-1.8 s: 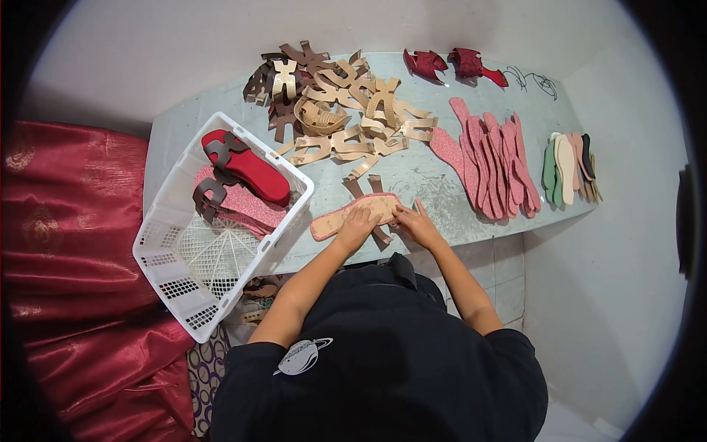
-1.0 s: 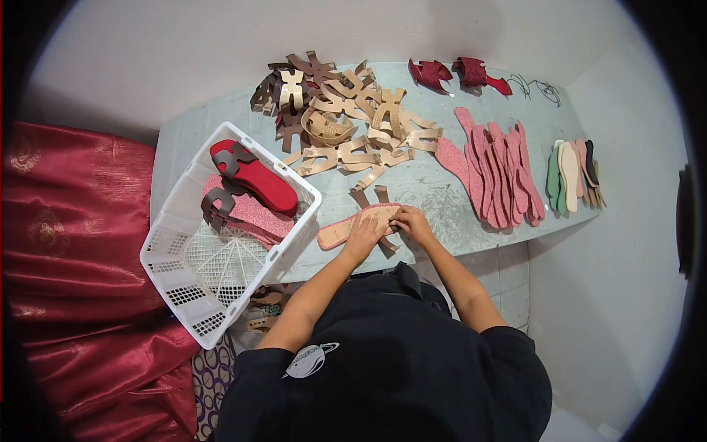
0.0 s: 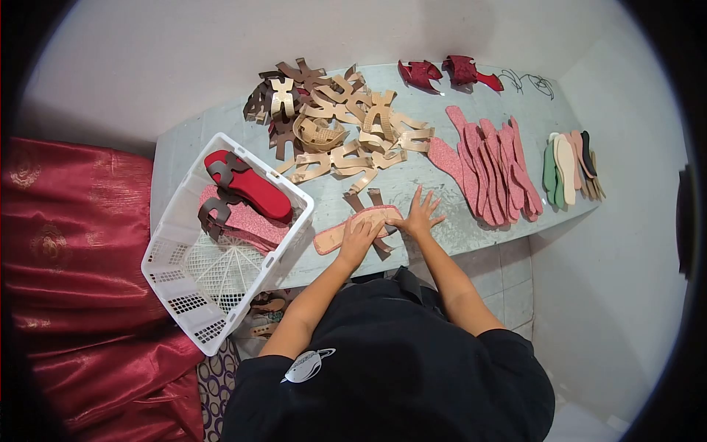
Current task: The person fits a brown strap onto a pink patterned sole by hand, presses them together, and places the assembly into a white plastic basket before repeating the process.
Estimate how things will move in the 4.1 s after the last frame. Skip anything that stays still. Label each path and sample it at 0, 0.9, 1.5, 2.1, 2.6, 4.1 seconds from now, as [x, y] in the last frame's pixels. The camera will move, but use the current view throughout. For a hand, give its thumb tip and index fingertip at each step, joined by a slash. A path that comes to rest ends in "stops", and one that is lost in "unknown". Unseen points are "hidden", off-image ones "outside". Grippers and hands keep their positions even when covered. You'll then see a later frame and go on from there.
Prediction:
left hand: [371, 237]/[382, 222] [369, 239]/[381, 223] [363, 214]/[367, 195] [374, 198]/[370, 184] [382, 198]/[383, 196] [376, 233]/[385, 210]

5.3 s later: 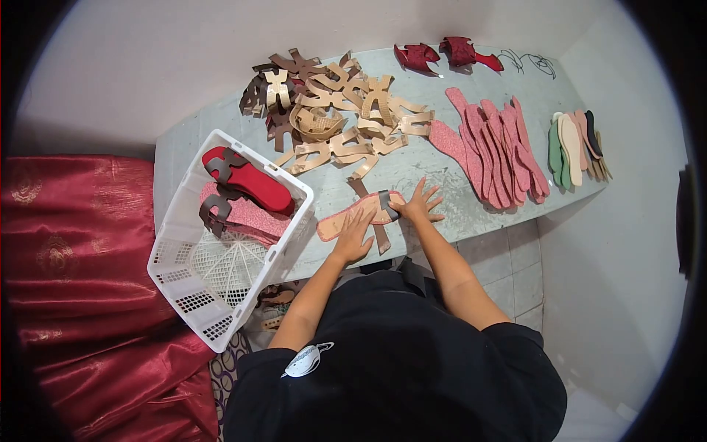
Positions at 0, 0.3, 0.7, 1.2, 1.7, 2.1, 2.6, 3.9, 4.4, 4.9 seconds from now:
left hand: [372, 238]/[374, 211] [372, 244]/[373, 213] [377, 241]/[378, 212] [381, 223]/[372, 214] [379, 214]/[371, 213] [379, 213]/[370, 211] [378, 212]/[365, 202] [377, 215]/[371, 203] [379, 215]/[373, 203] [381, 212]/[383, 197]

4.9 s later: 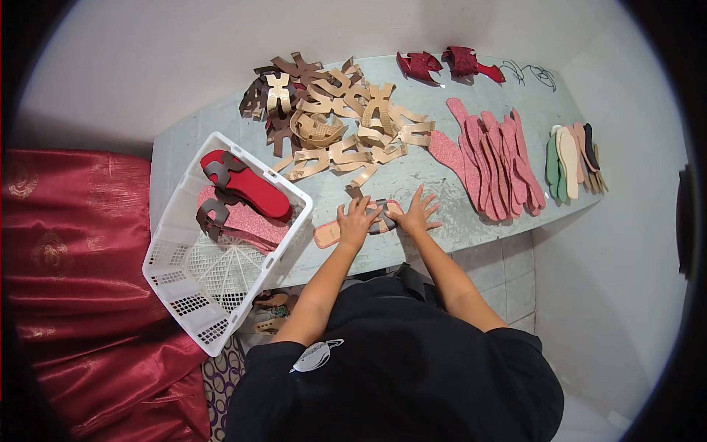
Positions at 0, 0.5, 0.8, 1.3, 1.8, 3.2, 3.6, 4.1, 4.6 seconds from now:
left hand: [378, 221]/[381, 207] [377, 220]/[378, 211] [377, 221]/[378, 209] [376, 220]/[346, 194] [378, 218]/[362, 198] [380, 236]/[372, 211] [379, 234]/[370, 213] [375, 230]/[370, 216] [373, 227]/[370, 221]
right hand: [387, 217]/[424, 186] [387, 221]/[383, 208] stops

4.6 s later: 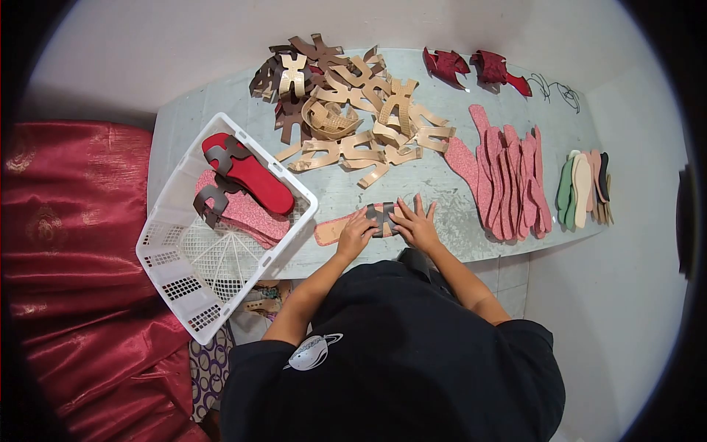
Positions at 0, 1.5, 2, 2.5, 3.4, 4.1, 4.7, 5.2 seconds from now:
pink patterned sole: [359, 224] [356, 210] [360, 204] [332, 228] [262, 259] [224, 217] [239, 205] [240, 205]
brown H-shaped strap: [381, 220] [378, 204] [371, 195] [339, 208] [260, 235] [200, 194] [216, 187] [217, 188]
left hand: [377, 231]/[374, 225] [373, 206]/[372, 199] [371, 202]/[359, 199] [336, 221]/[330, 207] [249, 250]/[236, 234] [184, 205]/[182, 213] [205, 193]/[200, 203] [208, 191]/[202, 203]

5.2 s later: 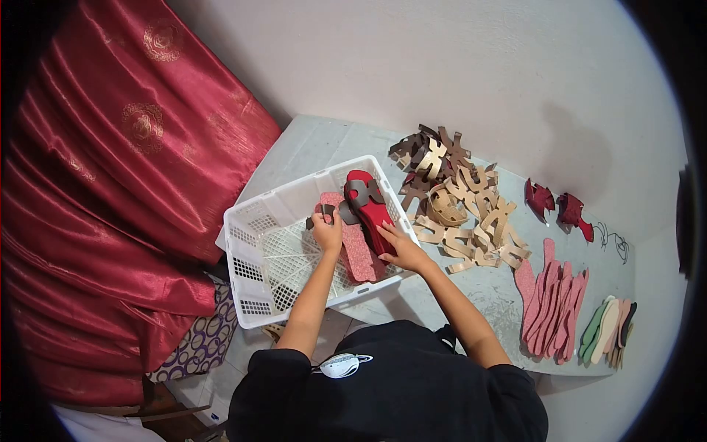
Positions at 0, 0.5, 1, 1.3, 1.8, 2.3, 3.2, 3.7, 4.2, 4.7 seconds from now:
left hand: [337, 210]/[324, 216] [334, 211]/[321, 216] [344, 214]/[331, 218] [341, 217]/[322, 216] [345, 219]/[325, 208] [469, 242]/[467, 220] [515, 332]/[517, 320] [525, 322]/[518, 322] [527, 323]/[521, 324] [518, 315]/[513, 315]
right hand: [381, 258]/[379, 228] [385, 258]/[385, 222] [384, 259]/[383, 223] [381, 256]/[387, 225] [407, 252]/[400, 239] [484, 268]/[486, 256] [528, 347]/[525, 347] [531, 328]/[529, 329] stops

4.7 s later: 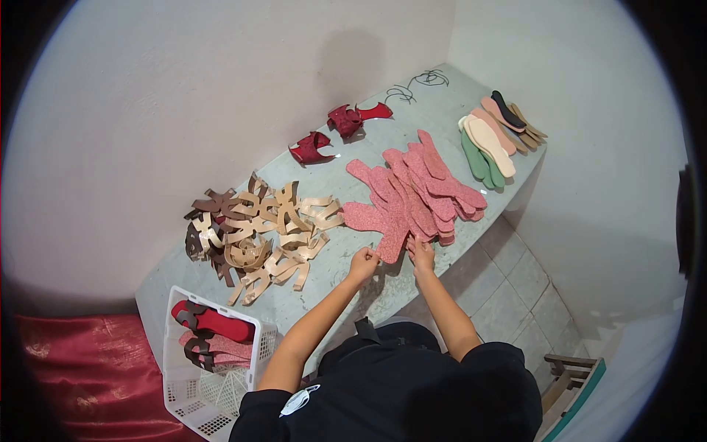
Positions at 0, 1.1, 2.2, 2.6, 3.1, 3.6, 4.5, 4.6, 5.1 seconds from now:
pink patterned sole: [395, 224] [272, 257] [246, 254] [248, 254] [261, 257] [284, 277] [278, 298] [276, 298] [276, 305]
brown H-shaped strap: hidden hidden [263, 195] [259, 204] [251, 199] [268, 248] [265, 287] [261, 290] [268, 287]
left hand: [380, 253]/[377, 257] [270, 265]/[268, 261] [248, 261]/[247, 261] [247, 261]/[246, 260] [255, 263]/[254, 258] [281, 288]/[279, 282] [285, 312]/[276, 299] [280, 313]/[270, 299] [278, 317]/[270, 302]
right hand: [415, 236]/[413, 238] [284, 259]/[284, 251] [259, 203]/[261, 201] [255, 194]/[256, 197] [260, 188]/[258, 187] [286, 251]/[284, 246] [280, 297]/[281, 299] [280, 294]/[282, 303] [302, 282]/[300, 286]

